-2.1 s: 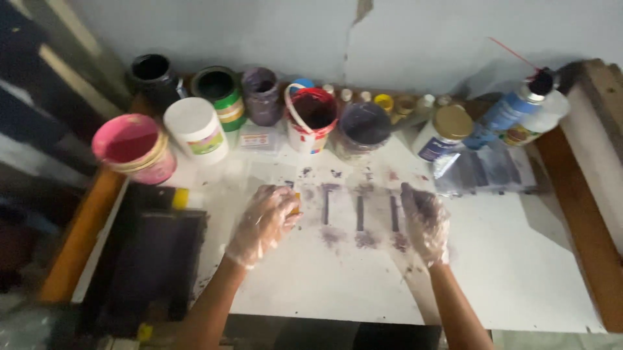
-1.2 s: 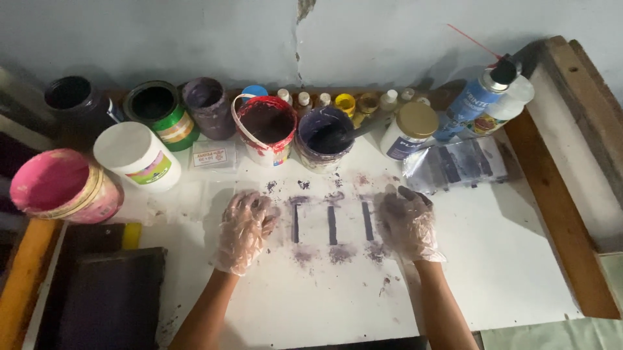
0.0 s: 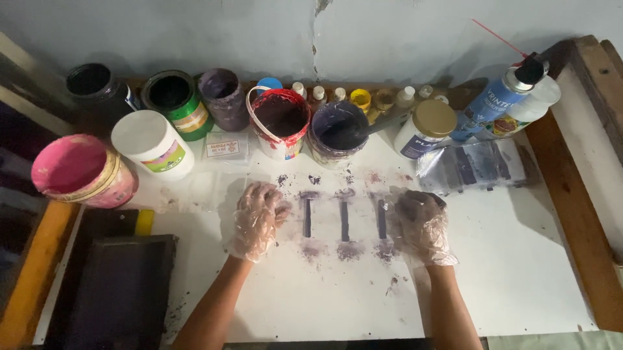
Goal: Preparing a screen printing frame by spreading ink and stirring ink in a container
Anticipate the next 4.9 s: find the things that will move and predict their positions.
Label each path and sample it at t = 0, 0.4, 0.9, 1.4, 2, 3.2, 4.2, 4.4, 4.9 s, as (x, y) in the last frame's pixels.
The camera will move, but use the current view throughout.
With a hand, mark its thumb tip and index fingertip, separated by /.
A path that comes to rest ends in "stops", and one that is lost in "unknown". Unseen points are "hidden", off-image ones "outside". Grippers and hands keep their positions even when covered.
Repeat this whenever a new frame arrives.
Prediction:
clear plastic sheet with dark ink stripes: (345, 220) (346, 217) (360, 211) (462, 191) (482, 165) (473, 167) stops
tub of dark purple ink: (340, 132) (340, 132) (340, 132) (340, 132) (340, 132) (339, 136) (336, 159) (337, 158) (349, 172)
ink-covered stirring spatula: (376, 125) (376, 125) (376, 125) (376, 125) (376, 125) (376, 125) (358, 189) (359, 188) (380, 189)
left hand: (288, 207)/(278, 197) (285, 210)/(280, 206) (296, 212)/(294, 202) (389, 182)/(387, 171) (433, 158)/(429, 153) (335, 164)/(328, 175) (313, 192)/(317, 180) (317, 190)/(316, 186) (320, 192)/(321, 182)
right hand: (394, 206)/(400, 201) (402, 208)/(405, 204) (427, 201)/(428, 202) (536, 170)/(534, 175) (569, 144)/(571, 142) (439, 158)/(442, 136) (361, 197)/(365, 188) (365, 199)/(367, 191) (402, 197)/(393, 191)

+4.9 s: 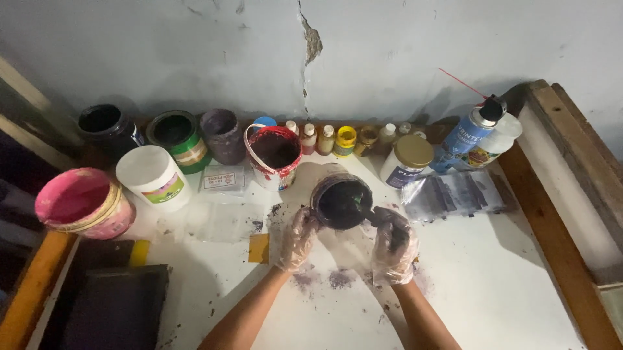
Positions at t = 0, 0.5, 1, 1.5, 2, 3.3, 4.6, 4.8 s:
ink-covered stirring spatula: (369, 215) (366, 212) (363, 212) (361, 215) (346, 221) (347, 220) (363, 216) (363, 212)
right hand: (388, 220)/(380, 214) (377, 223)/(374, 217) (391, 222)/(387, 218) (394, 232)/(391, 222) (353, 234)/(339, 232) (347, 245)/(343, 231) (382, 228)/(374, 222) (380, 221)/(392, 216)

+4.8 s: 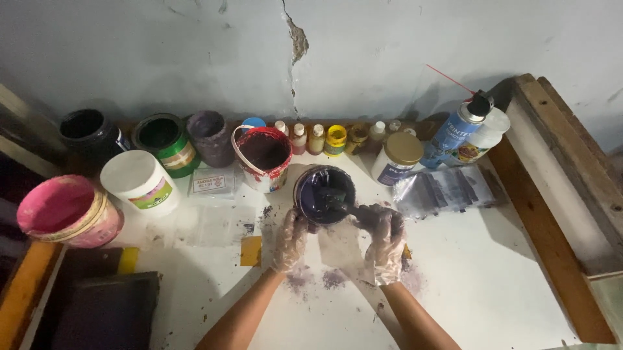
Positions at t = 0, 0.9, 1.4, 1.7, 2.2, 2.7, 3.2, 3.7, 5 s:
ink-covered stirring spatula: (354, 211) (350, 213) (352, 216) (353, 215) (358, 210) (338, 220) (355, 214) (361, 214) (362, 214)
right hand: (371, 220)/(383, 214) (392, 234)/(384, 232) (385, 241)/(398, 237) (373, 236)/(364, 229) (373, 225)/(366, 224) (347, 240)/(341, 227) (362, 236)/(357, 227) (382, 230)/(372, 227) (397, 230)/(390, 223)

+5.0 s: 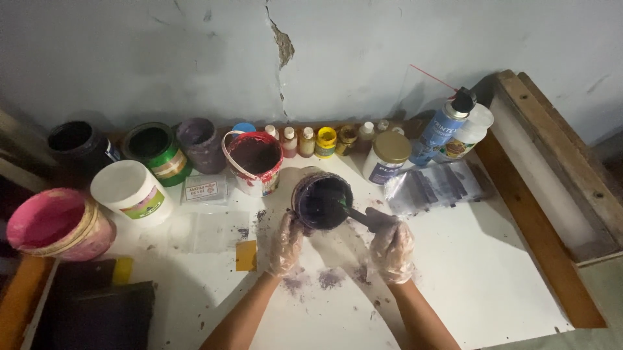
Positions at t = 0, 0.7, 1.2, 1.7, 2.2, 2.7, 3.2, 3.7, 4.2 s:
tub of dark purple ink: (322, 200) (318, 199) (317, 199) (311, 195) (311, 196) (314, 198) (311, 197) (319, 199) (318, 201)
ink-covered stirring spatula: (352, 213) (347, 215) (349, 207) (349, 206) (334, 214) (342, 214) (322, 229) (327, 223) (343, 216)
left hand: (297, 226)/(297, 215) (297, 224)/(298, 216) (295, 223)/(294, 216) (294, 226)/(296, 217) (293, 225)/(296, 218) (298, 227)/(299, 220) (294, 222)/(294, 213) (283, 227)/(295, 218) (298, 227)/(300, 220)
right hand: (387, 226)/(380, 220) (384, 231)/(370, 233) (379, 216)/(374, 213) (387, 226)/(397, 215) (350, 224)/(345, 215) (347, 228)/(346, 220) (324, 247)/(325, 235) (329, 245)/(328, 231) (351, 229)/(357, 225)

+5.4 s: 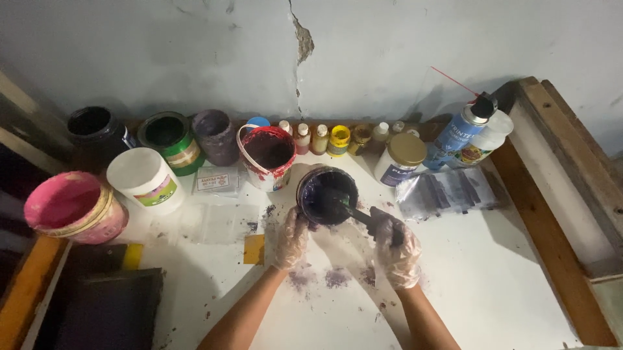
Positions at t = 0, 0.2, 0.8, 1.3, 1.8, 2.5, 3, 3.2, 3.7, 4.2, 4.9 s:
ink-covered stirring spatula: (357, 215) (355, 216) (353, 217) (356, 207) (360, 205) (352, 208) (355, 210) (356, 208) (334, 226) (335, 226) (348, 221)
right hand: (378, 219)/(375, 220) (376, 221)/(375, 222) (372, 223)/(371, 224) (389, 211)/(374, 212) (391, 222)/(395, 207) (382, 226)/(369, 227) (377, 219)/(379, 218) (382, 222)/(377, 219) (337, 247)/(333, 232) (334, 249)/(331, 234) (348, 244)/(347, 228)

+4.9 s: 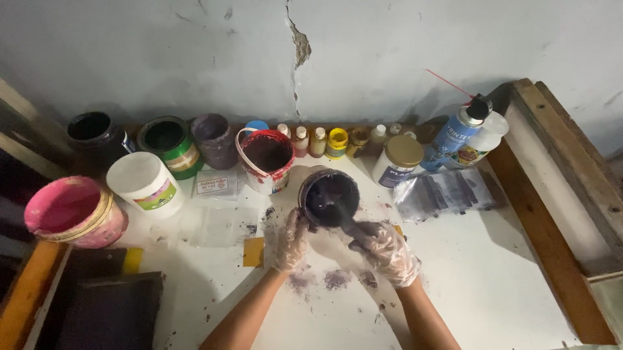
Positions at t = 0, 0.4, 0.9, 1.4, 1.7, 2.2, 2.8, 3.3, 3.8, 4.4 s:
tub of dark purple ink: (329, 197) (331, 197) (328, 195) (323, 194) (331, 196) (330, 195) (325, 192) (317, 189) stops
ink-covered stirring spatula: (347, 222) (349, 215) (354, 210) (359, 204) (361, 208) (350, 218) (357, 207) stops
right hand: (347, 244)/(346, 229) (370, 226)/(365, 231) (393, 213)/(373, 213) (396, 218)/(394, 209) (377, 223)/(371, 222) (378, 226)/(368, 230) (379, 230)/(393, 217) (386, 227)/(392, 214) (387, 230)/(372, 229) (385, 227)/(372, 225)

